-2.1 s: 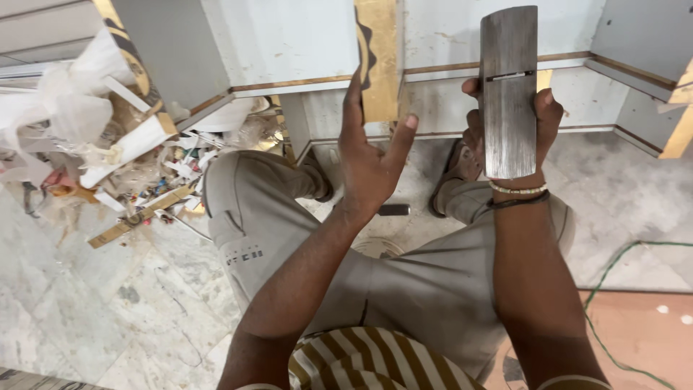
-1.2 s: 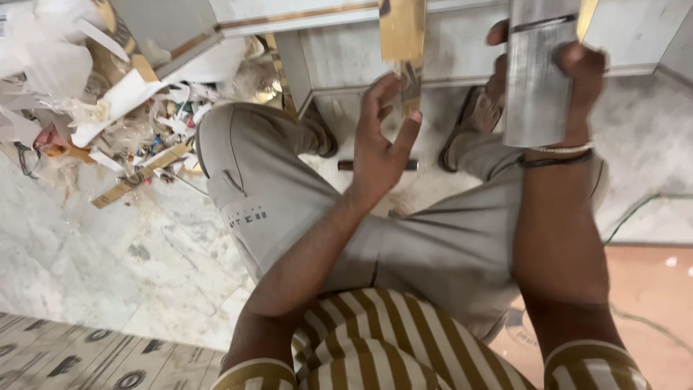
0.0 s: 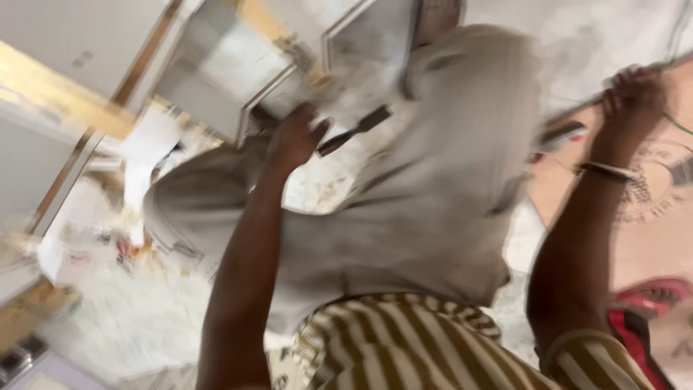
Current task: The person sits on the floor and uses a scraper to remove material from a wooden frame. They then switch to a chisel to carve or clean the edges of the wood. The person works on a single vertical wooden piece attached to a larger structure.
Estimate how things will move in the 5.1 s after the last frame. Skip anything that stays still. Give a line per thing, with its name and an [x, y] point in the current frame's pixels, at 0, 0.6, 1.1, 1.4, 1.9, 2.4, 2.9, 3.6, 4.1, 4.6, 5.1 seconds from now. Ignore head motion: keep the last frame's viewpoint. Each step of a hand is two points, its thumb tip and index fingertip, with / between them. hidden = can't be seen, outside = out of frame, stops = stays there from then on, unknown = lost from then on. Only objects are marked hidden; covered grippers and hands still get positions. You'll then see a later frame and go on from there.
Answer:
wide chisel with a wooden handle: [354, 130] [353, 131] [353, 131] [356, 117] [322, 114] [256, 125] [264, 170] [218, 196] [133, 262] [115, 250] [104, 259]
left hand: [328, 122]/[315, 108] [354, 130]/[342, 108] [363, 164]/[352, 140] [355, 151]/[355, 129] [298, 118]/[304, 116] [294, 191]/[274, 165] [320, 237]/[304, 193] [247, 226]/[272, 217] [198, 360]/[187, 267] [237, 378]/[252, 353] [205, 388]/[232, 365]
right hand: [632, 73]/[618, 73] [302, 103]/[312, 95] [299, 95]/[309, 75] [285, 62]/[299, 40] [252, 67]/[277, 71] [252, 165]/[259, 172] [284, 139]/[276, 152] [234, 165]/[238, 177] [119, 162]/[114, 200] [114, 210]/[84, 229] [131, 205]/[104, 225]

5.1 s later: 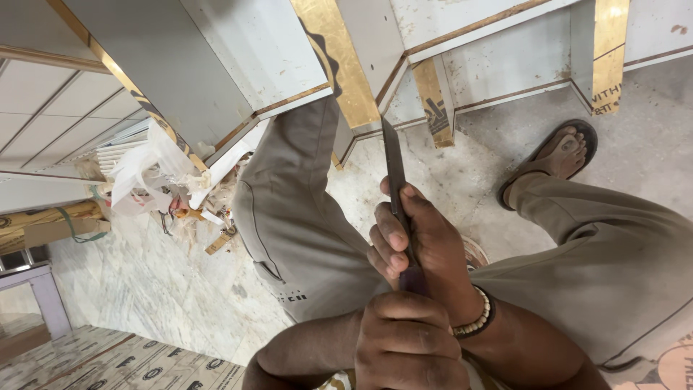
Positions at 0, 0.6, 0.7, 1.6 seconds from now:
wide chisel with a wooden handle: [403, 217] [391, 222] [391, 179] [392, 199]
left hand: [449, 375]/[453, 369] [442, 382]/[440, 371] [453, 388]/[447, 369] [446, 361]/[451, 358]
right hand: [410, 188]/[384, 189] [404, 180]/[380, 191] [407, 154]/[388, 172] [403, 165]/[380, 174]

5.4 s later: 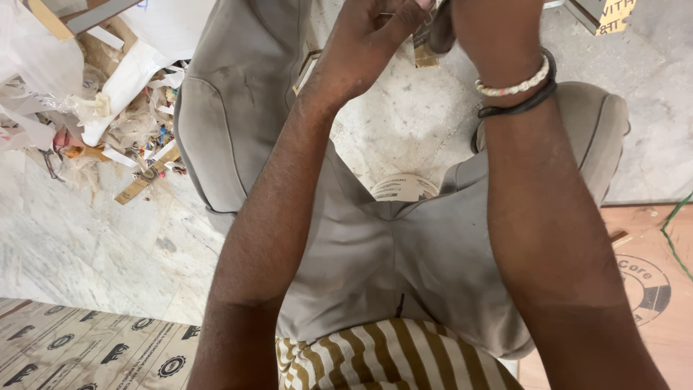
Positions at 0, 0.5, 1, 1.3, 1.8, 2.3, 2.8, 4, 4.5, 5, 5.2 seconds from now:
wide chisel with a wooden handle: hidden [441, 74] [448, 61] outside outside outside outside outside outside outside outside
left hand: [421, 4]/[426, 6] outside outside [462, 1]/outside outside outside/[418, 77] outside/[449, 20] outside outside outside outside

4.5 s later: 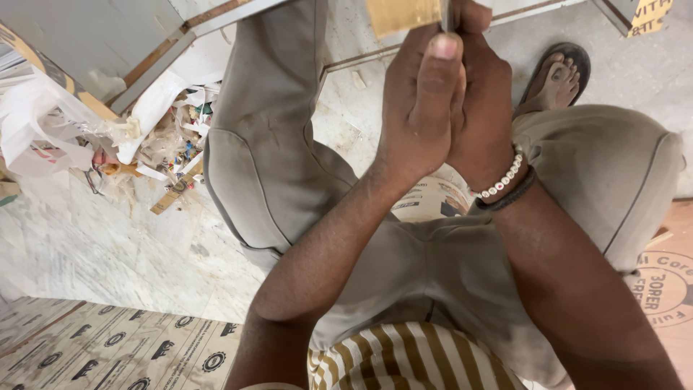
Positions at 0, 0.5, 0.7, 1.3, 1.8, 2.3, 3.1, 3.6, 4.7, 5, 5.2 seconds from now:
wide chisel with a wooden handle: [447, 19] [440, 27] [437, 25] [434, 6] [436, 34] [445, 27] [445, 26] [442, 22] [455, 28] stops
left hand: [442, 46]/[477, 35] [437, 60]/[473, 30] [432, 54]/[468, 27] [435, 35]/[474, 22] [445, 53]/[477, 33] [459, 37]/[482, 18] [454, 25]/[471, 58] [441, 30]/[460, 104] [499, 90]/[474, 1] [497, 78]/[491, 17] [454, 69]/[485, 19]
right hand: [437, 62]/[431, 44] [436, 68]/[430, 28] [429, 61]/[430, 13] [434, 54]/[429, 31] [435, 70]/[429, 51] [441, 60]/[427, 42] [437, 56]/[441, 26] [432, 61]/[447, 27] [438, 54]/[436, 37] [442, 68]/[446, 49] [445, 58]/[446, 38]

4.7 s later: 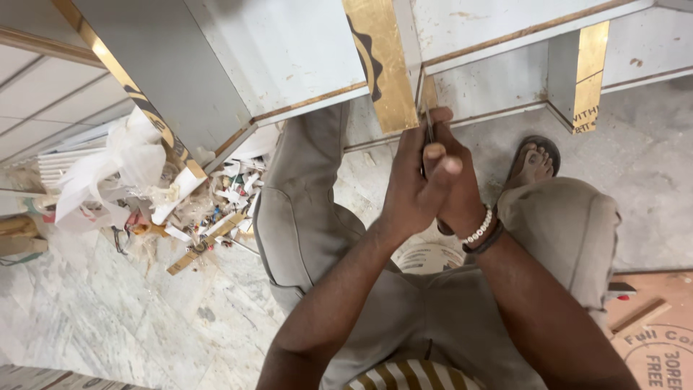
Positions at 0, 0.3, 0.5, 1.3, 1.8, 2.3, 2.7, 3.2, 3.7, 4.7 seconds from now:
wide chisel with a wooden handle: [430, 132] [431, 133] [429, 134] [429, 139] [448, 225] [442, 216] [441, 200] [439, 176] [437, 147] [432, 129]
left hand: [452, 164]/[438, 120] [455, 160]/[451, 128] [429, 153]/[449, 128] [456, 160]/[447, 141] [452, 164]/[447, 164] unknown
right hand: [421, 146]/[420, 136] [425, 154]/[427, 144] [426, 148]/[428, 138] [420, 152]/[430, 145] [436, 170]/[447, 172] [444, 155]/[455, 143] [450, 155]/[456, 141] [432, 156]/[443, 167] [427, 157]/[434, 162] [425, 144]/[423, 128]

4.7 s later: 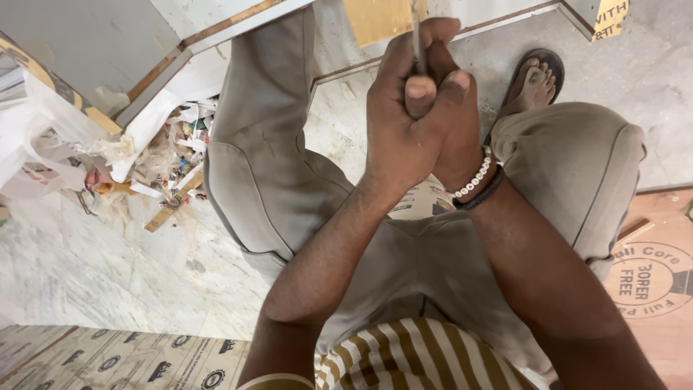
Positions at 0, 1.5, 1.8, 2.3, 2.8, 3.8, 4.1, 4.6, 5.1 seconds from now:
wide chisel with a wooden handle: [419, 56] [423, 59] [428, 48] [429, 49] [432, 33] [405, 52] [421, 49] [431, 114] [404, 100]
left hand: [459, 79]/[445, 37] [464, 83]/[448, 39] [459, 79]/[451, 35] [465, 71]/[454, 27] [471, 72]/[456, 19] [454, 77]/[444, 34] [463, 81]/[453, 32] [423, 107]/[456, 105] [396, 86]/[419, 91]
right hand: [411, 83]/[408, 54] [409, 90]/[411, 64] [405, 72]/[400, 59] [417, 68]/[393, 61] [453, 48]/[406, 45] [396, 79]/[407, 69] [411, 88]/[409, 63] [449, 123]/[437, 98] [414, 32]/[437, 15]

